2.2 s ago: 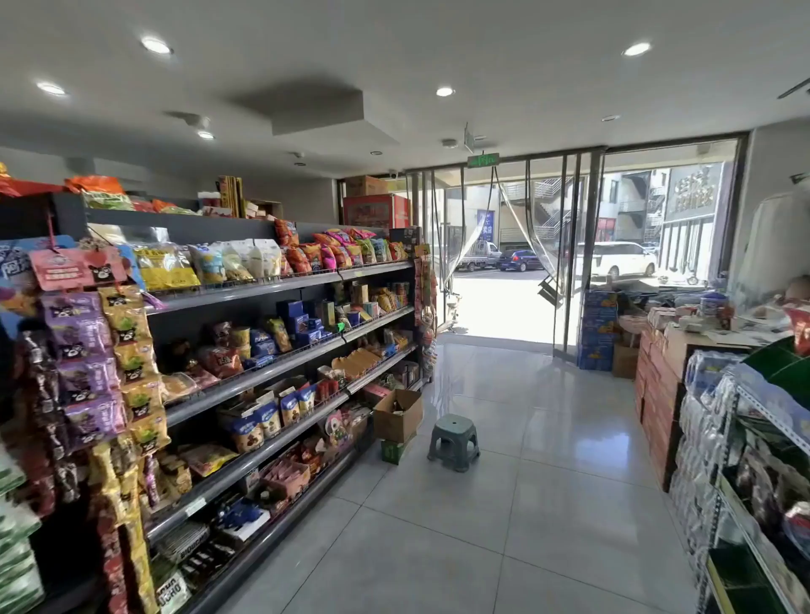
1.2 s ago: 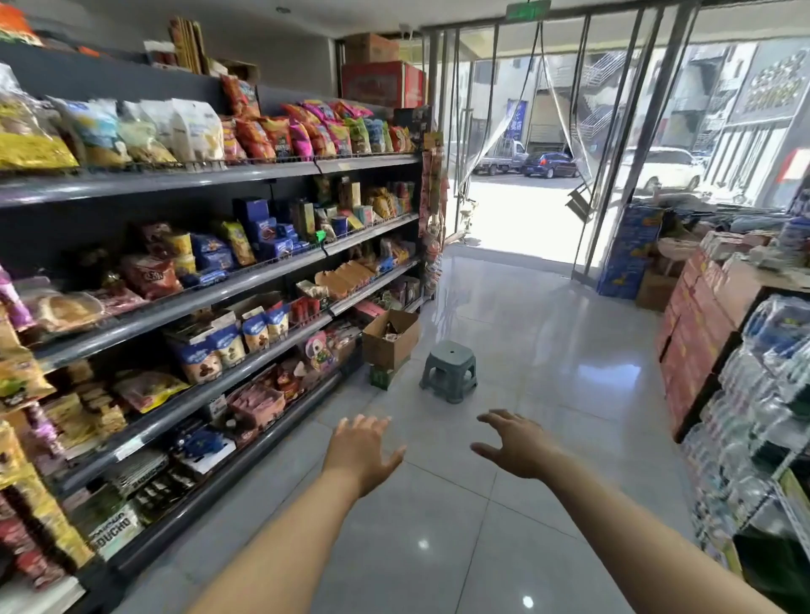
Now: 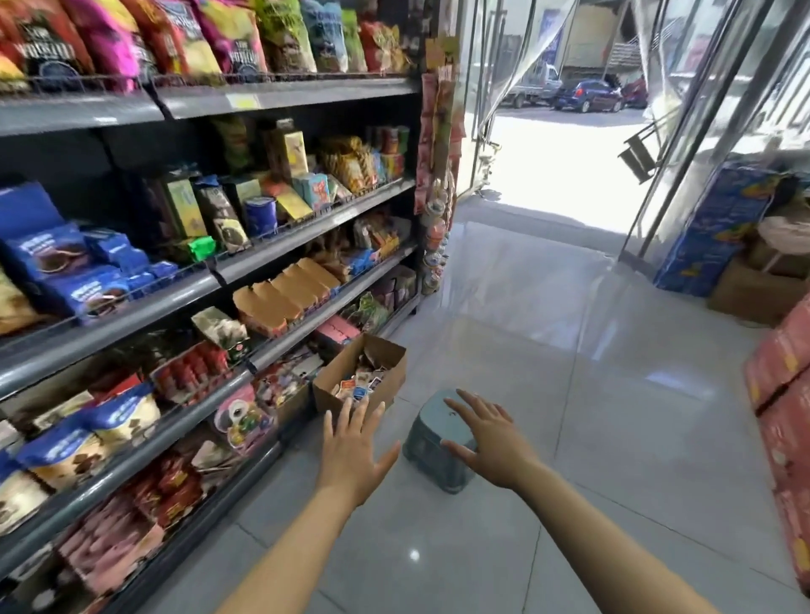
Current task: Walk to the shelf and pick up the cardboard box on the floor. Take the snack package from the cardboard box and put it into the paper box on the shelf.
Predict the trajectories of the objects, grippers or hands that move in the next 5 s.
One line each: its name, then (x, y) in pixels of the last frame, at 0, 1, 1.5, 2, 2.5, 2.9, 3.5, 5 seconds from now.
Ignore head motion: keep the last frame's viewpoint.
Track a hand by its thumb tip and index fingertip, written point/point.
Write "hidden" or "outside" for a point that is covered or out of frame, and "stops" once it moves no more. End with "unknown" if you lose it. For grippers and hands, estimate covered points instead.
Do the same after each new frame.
gold snack packet: hidden hidden hidden hidden hidden hidden (367, 376) (361, 329)
white snack packet with orange top: hidden hidden hidden hidden (347, 387) (347, 387) (347, 387) (348, 336)
left hand: (405, 435)/(382, 394) (411, 268)/(389, 271) (365, 269)/(348, 268) (350, 291)/(334, 305) (353, 349)/(342, 362) (362, 376)/(352, 378) (364, 383)/(353, 387) (363, 328)/(353, 333)
right hand: (441, 435)/(445, 391) (429, 265)/(422, 256) (380, 260)/(374, 255) (363, 295)/(356, 295) (360, 351)/(359, 357) (357, 370)/(355, 375) (362, 367)/(360, 369) (360, 325)/(355, 326)

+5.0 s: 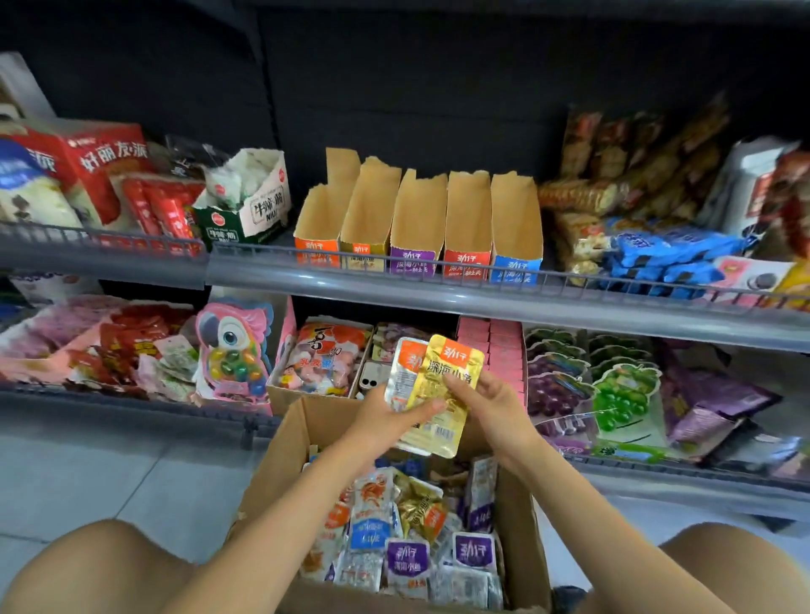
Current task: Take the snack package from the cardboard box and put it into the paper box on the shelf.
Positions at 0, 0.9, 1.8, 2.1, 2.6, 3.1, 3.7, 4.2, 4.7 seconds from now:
gold snack packet: (443, 395) (418, 326) (398, 167) (384, 157) (381, 187) (383, 194) stops
white snack packet with orange top: (405, 377) (380, 308) (303, 180) (325, 192) (336, 200) (336, 200) (331, 170) (345, 160) (332, 154)
left hand: (443, 393)/(427, 386) (430, 334)/(408, 317) (331, 161)/(329, 177) (355, 197)/(343, 194) (352, 222)/(349, 208) (359, 217)/(352, 202) (337, 149)/(342, 153) (354, 180)/(340, 131) (313, 154)/(325, 156)
right hand: (446, 379)/(438, 371) (438, 305)/(439, 286) (423, 143)/(422, 137) (401, 139)/(398, 131) (385, 170)/(388, 164) (383, 171)/(393, 165) (363, 122)/(370, 115) (350, 139)/(357, 137) (349, 121)/(350, 123)

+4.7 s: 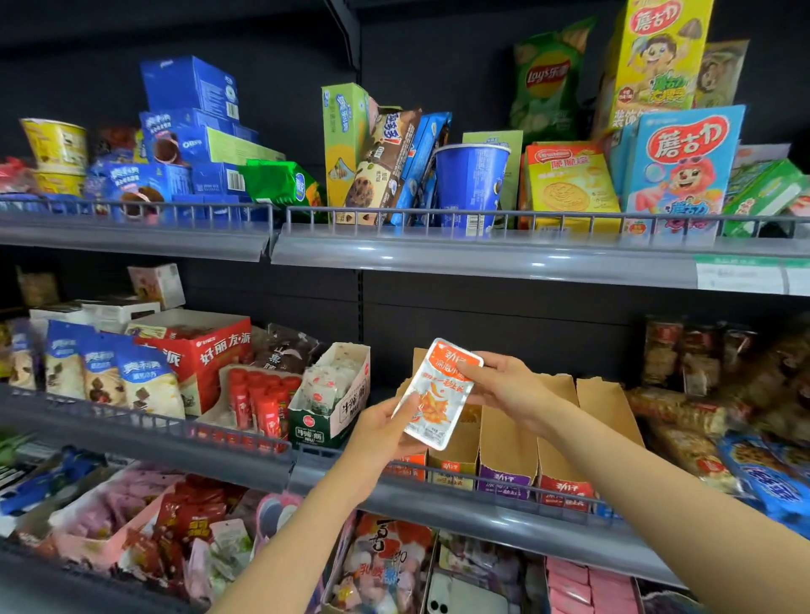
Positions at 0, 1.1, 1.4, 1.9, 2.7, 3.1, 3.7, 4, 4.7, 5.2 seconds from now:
white snack packet with orange top: (438, 394) (429, 364) (425, 384) stops
left hand: (422, 398)/(431, 397) (405, 407)/(398, 386) (397, 414)/(401, 390) (397, 414)/(402, 391) (403, 411)/(395, 387) (417, 457)/(407, 424) outside outside outside outside
right hand: (454, 363)/(451, 358) (437, 342)/(437, 336) (431, 357)/(426, 357) (434, 365)/(433, 362) (439, 365)/(439, 350) (458, 425)/(460, 390) outside outside outside outside

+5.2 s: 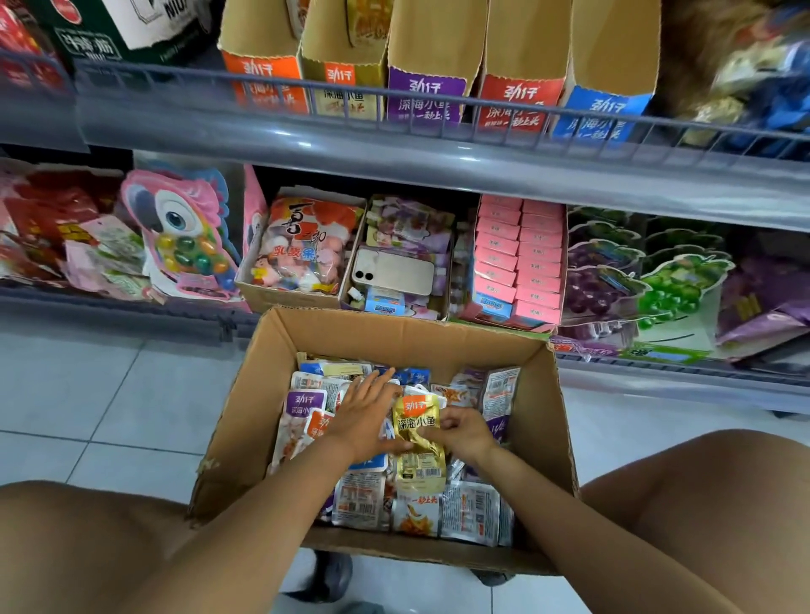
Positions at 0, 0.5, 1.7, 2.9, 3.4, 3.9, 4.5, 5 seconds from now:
bunch of gold snack packets: (419, 439) (427, 394) (340, 223) (357, 4) outside outside outside outside
left hand: (414, 442)/(403, 386) (427, 373)/(417, 385) (365, 262)/(370, 220) (361, 74)/outside outside (326, 19)/outside (346, 14)/outside (361, 93)/(343, 12)
right hand: (418, 434)/(443, 431) (438, 369)/(437, 363) (371, 198)/(380, 220) outside outside outside outside (409, 35)/outside

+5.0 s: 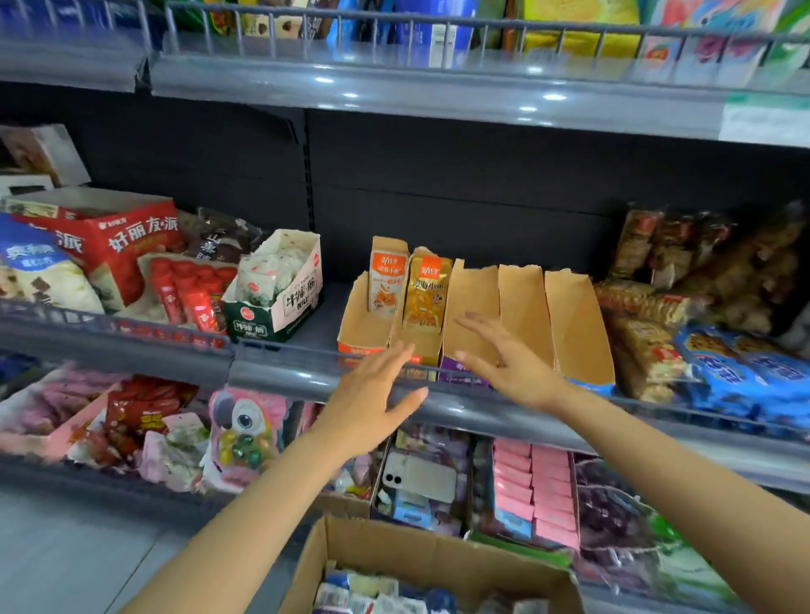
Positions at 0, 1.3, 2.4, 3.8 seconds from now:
pair of white snack packets with red tops: hidden outside (444, 499) (520, 321)
left hand: (427, 387)/(417, 337) outside (427, 503)/(424, 492) (517, 340)/(524, 317)
right hand: (455, 353)/(452, 313) outside (479, 504)/(466, 499) (552, 312)/(540, 288)

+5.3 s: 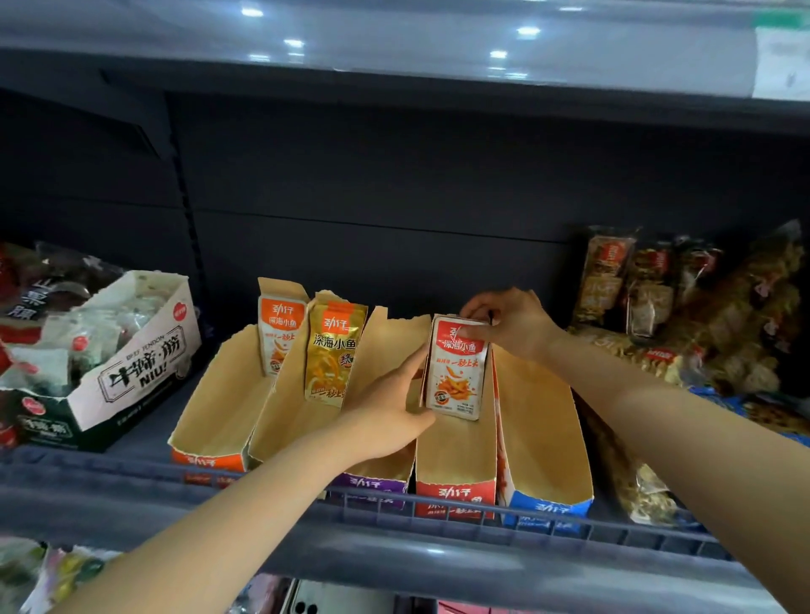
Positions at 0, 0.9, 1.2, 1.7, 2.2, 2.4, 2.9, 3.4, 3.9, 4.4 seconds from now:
left hand: (438, 408)/(433, 333) outside/(390, 481) outside outside outside outside outside outside outside outside
right hand: (457, 332)/(459, 321) (448, 542)/(439, 461) outside outside outside outside outside outside outside outside

